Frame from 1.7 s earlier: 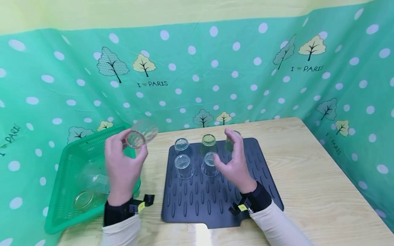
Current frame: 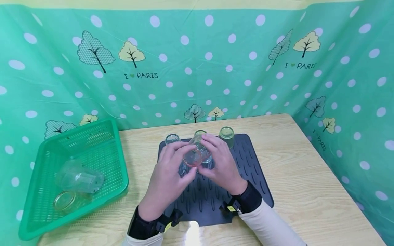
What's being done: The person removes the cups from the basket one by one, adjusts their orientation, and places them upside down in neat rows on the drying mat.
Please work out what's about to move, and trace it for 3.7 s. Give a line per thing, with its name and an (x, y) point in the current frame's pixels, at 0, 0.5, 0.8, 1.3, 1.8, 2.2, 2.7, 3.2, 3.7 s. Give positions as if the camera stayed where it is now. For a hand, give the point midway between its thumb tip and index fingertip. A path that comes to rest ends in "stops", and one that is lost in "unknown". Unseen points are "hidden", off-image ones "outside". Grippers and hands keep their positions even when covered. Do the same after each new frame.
pink-tinted glass: (198, 152) (201, 144) (223, 137) (235, 151) (230, 154) (229, 155) (228, 157) (226, 160) hidden
left hand: (192, 158) (185, 153) (174, 151) (165, 148) (164, 147) (166, 146) (167, 146) (165, 145) (163, 141)
right hand: (197, 153) (203, 145) (222, 139) (233, 152) (230, 153) (229, 155) (228, 157) (229, 147) (199, 144)

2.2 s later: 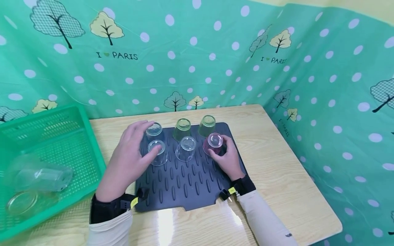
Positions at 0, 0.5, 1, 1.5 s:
right hand: (212, 144) (211, 146) (216, 136) (188, 132)

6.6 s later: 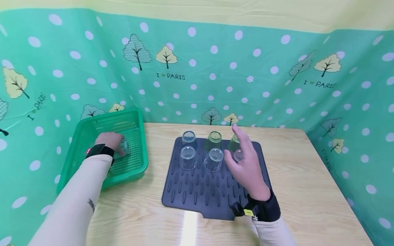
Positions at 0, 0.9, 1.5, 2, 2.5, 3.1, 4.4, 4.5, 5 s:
clear faceted glass: (122, 146) (130, 135) (149, 126) (157, 151) (173, 171) (184, 179) stops
left hand: (118, 149) (126, 136) (147, 127) (152, 152) (168, 172) (181, 179) (175, 162) (174, 155) (178, 137)
right hand: (228, 139) (246, 138) (245, 138) (238, 136) (232, 136) (229, 136) (225, 138) stops

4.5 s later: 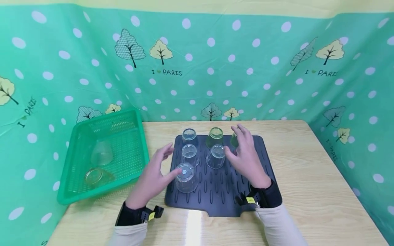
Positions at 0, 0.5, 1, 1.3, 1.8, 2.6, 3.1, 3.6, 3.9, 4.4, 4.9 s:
frosted pale green cup: (102, 153) (102, 153) (102, 153) (102, 153) (102, 153) (102, 153) (102, 153) (107, 155) (109, 152) (115, 150) (124, 158)
left hand: (174, 156) (177, 137) unknown
right hand: (226, 136) (225, 138) (224, 141) (222, 142) (219, 143) (225, 140) (228, 140) (227, 140) (226, 138) (227, 137) (235, 134)

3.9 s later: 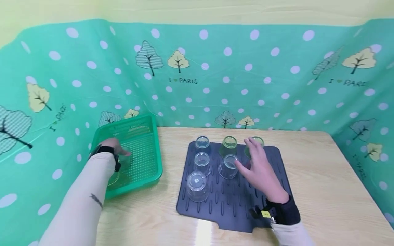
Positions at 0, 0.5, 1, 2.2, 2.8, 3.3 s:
frosted pale green cup: (123, 159) (128, 157) (136, 164) (211, 152) (237, 165) (236, 164)
left hand: (120, 155) (122, 160) (128, 166) (196, 146) (224, 162) (224, 163)
right hand: (239, 150) (240, 149) (248, 148) (245, 152) (233, 159) (231, 161)

